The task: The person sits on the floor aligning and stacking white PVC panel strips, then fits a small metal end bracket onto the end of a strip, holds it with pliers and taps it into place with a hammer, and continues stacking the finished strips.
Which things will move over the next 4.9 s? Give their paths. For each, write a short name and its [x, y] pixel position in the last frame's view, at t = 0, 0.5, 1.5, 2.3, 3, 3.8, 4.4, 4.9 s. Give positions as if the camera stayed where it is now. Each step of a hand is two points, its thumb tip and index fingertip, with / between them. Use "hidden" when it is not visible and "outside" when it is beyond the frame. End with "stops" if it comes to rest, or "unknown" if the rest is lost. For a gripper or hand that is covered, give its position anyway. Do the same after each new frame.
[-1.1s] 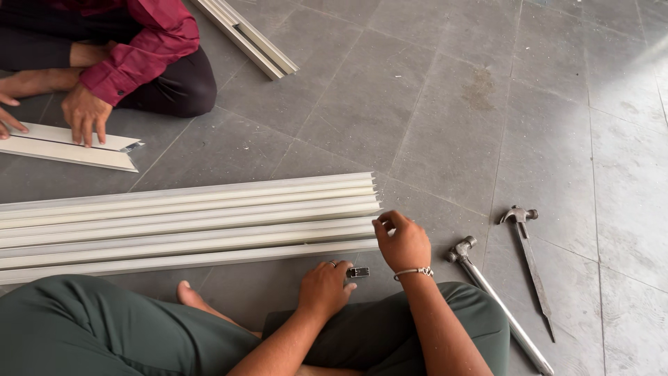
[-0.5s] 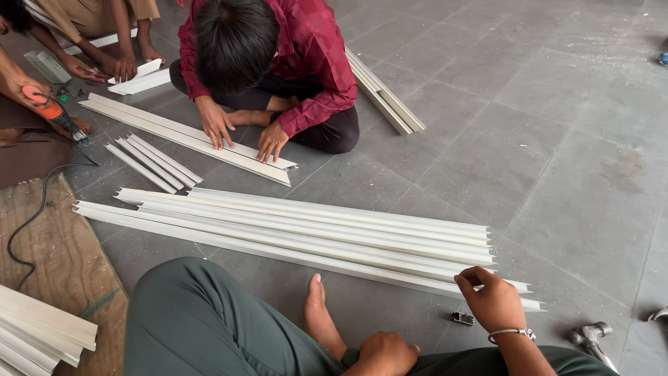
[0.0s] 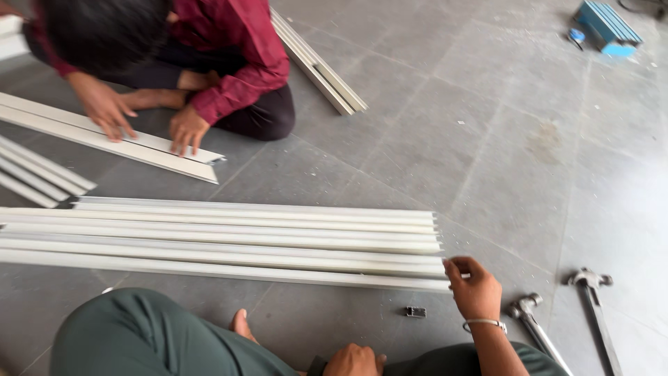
bundle of long white PVC strips: [209, 228] [209, 228] [207, 219] [208, 218] [210, 216] [183, 186] [91, 111] outside
left hand: [388, 359]/[369, 357] [262, 239]/[254, 244] [276, 214]/[272, 223] [274, 216]/[269, 224] [281, 221]/[274, 223] [187, 221]/[218, 191] [45, 156]/[76, 88] unknown
right hand: [444, 261]/[448, 262] [339, 248]/[344, 213] [296, 259]/[295, 208] [296, 263]/[292, 213] [299, 260]/[280, 207] [315, 230]/[297, 182] [319, 171]/[266, 97] [558, 20]/outside

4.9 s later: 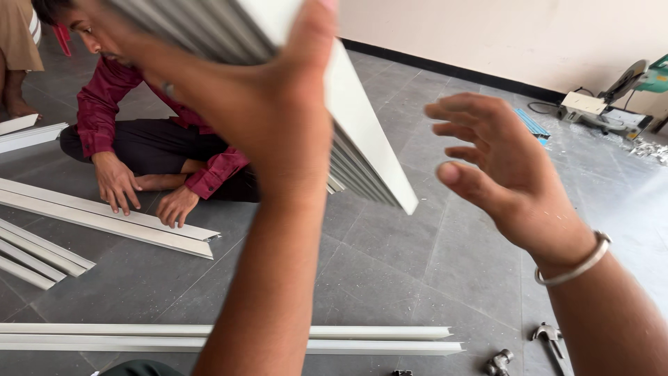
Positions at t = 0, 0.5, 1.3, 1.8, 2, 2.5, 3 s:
bundle of long white PVC strips: [282, 57] [496, 139] [425, 207] [355, 250] [340, 249] [338, 248] [298, 282]
left hand: [311, 29]/[108, 5] [485, 157]/[459, 112] [404, 222]/[445, 199] [320, 245]/[332, 234] [302, 257]/[310, 242] [294, 289]/[314, 220] [277, 314]/[298, 253]
right hand: [441, 175]/[444, 107] [652, 182]/[622, 140] [510, 206]/[480, 202] [428, 250]/[415, 229] [389, 252]/[385, 231] [363, 264]/[363, 233] [361, 298]/[356, 298]

